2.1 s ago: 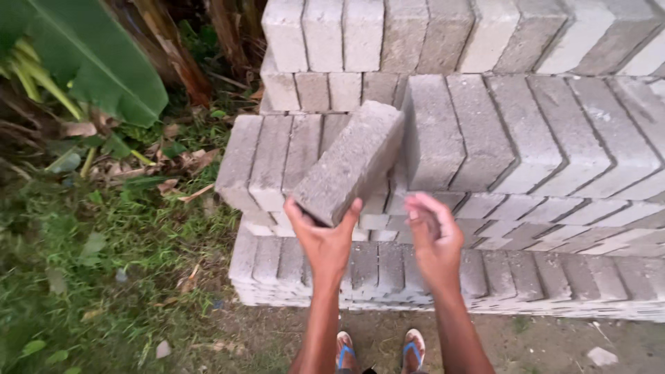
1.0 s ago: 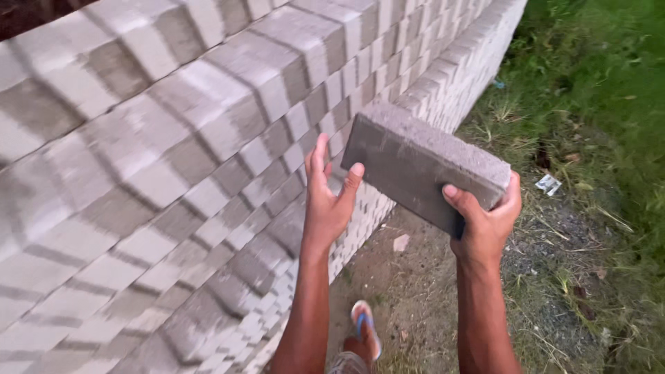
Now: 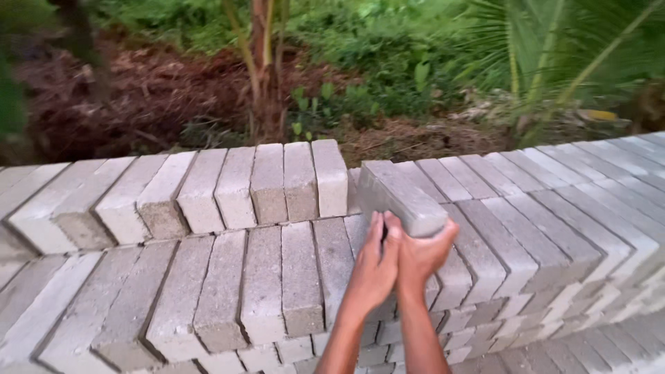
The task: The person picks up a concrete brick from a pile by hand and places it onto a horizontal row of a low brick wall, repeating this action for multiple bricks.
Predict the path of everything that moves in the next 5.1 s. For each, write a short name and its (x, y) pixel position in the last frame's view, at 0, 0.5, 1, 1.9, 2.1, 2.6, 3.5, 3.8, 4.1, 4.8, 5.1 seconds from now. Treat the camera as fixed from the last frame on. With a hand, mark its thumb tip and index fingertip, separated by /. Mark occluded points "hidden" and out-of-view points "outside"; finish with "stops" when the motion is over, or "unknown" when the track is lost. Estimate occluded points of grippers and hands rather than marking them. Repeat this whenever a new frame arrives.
gray concrete brick: (402, 199) (377, 200) (363, 174) (367, 170) stops
left hand: (394, 229)/(380, 212) (375, 210)/(360, 219) (373, 199)/(356, 211) (288, 241)/(278, 239) (123, 369)/(112, 360) unknown
right hand: (389, 212)/(435, 216) (373, 250)/(401, 213) (363, 208)/(377, 194) (313, 233)/(338, 199) (157, 357)/(159, 328) outside outside outside outside outside outside

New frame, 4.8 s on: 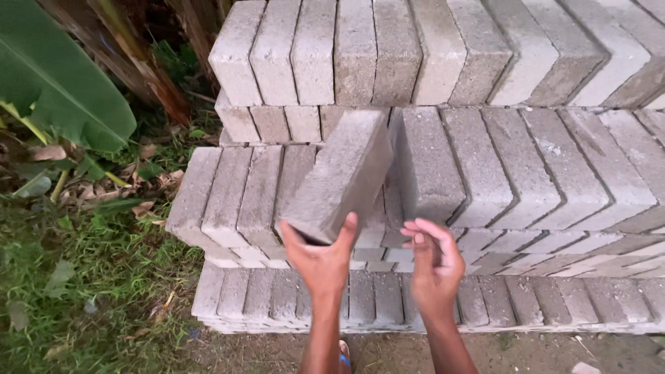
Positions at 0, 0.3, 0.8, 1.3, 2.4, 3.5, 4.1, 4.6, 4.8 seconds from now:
gray concrete brick: (339, 175) (457, 232) outside outside outside outside outside outside outside
left hand: (354, 216)/(307, 207) (451, 301)/(389, 252) outside outside outside outside outside outside outside
right hand: (418, 236)/(416, 221) (574, 262)/(587, 196) outside outside outside outside outside outside outside

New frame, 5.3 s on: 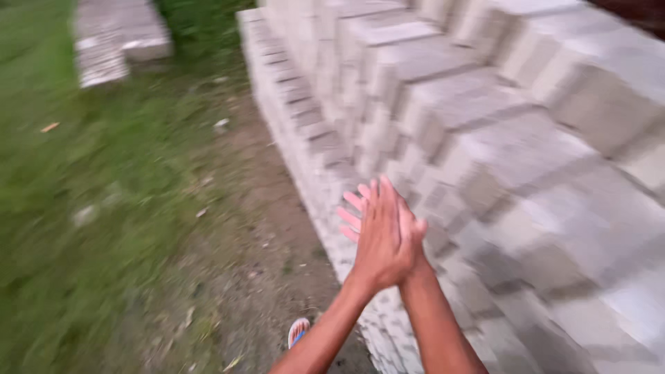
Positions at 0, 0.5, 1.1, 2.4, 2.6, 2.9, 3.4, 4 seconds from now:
gray concrete brick: hidden hidden hidden outside outside outside outside (241, 164)
left hand: (423, 223)/(391, 183) (155, 163)/(166, 158) (201, 36)/(206, 31) outside outside outside outside/(265, 3) (274, 181)/(272, 202)
right hand: (411, 192)/(396, 178) (198, 164)/(209, 159) (229, 32)/(232, 28) (278, 3)/outside (270, 2)/outside outside outside (216, 161)/(187, 198)

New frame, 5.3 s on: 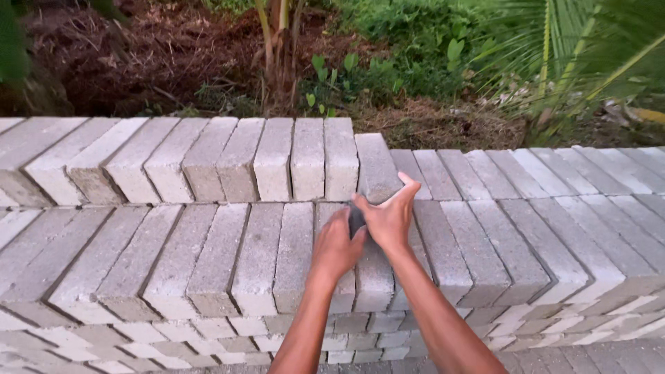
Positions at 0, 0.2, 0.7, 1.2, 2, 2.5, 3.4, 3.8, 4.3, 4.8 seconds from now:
gray concrete brick: (376, 171) (377, 175) (373, 158) (378, 151) stops
left hand: (365, 229)/(349, 209) (376, 237)/(362, 231) (372, 217)/(361, 212) (357, 216)/(348, 202) outside outside outside outside outside outside
right hand: (356, 197)/(401, 173) (368, 220)/(401, 193) (365, 195)/(387, 179) (369, 197)/(393, 170) outside outside outside outside outside outside

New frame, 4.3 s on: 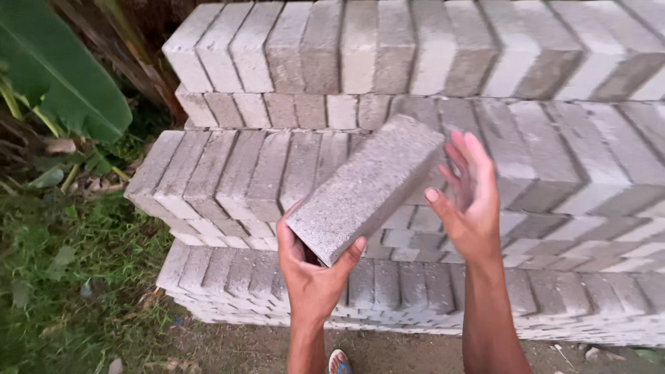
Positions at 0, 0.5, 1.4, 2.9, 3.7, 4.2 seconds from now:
gray concrete brick: (366, 190) outside outside outside outside outside
left hand: (362, 241)/(308, 203) outside outside outside outside outside
right hand: (432, 193)/(469, 137) outside outside outside outside outside

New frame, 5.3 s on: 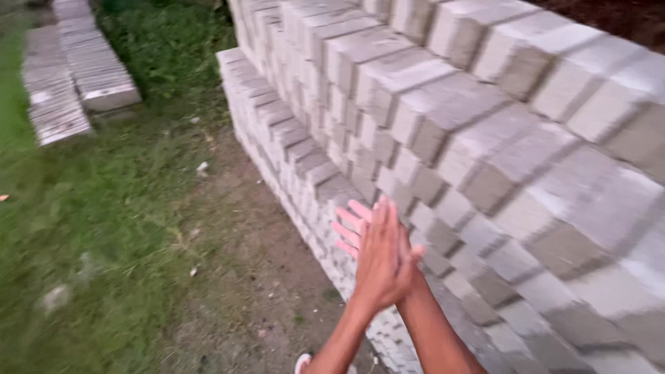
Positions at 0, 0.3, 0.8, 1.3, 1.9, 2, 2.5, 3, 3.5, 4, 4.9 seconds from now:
gray concrete brick: hidden hidden outside outside outside outside (269, 66) (287, 341) outside outside outside
left hand: (421, 249)/(394, 206) (273, 160)/(267, 158) (260, 52)/(271, 51) outside outside outside (242, 53)/(278, 41) (277, 276)/(345, 285) outside outside outside
right hand: (379, 217)/(367, 196) (288, 169)/(280, 160) (298, 65)/(304, 60) (305, 38)/(316, 37) (275, 11)/(288, 12) outside/(296, 1) (260, 91)/(305, 84) (253, 369)/outside outside unknown

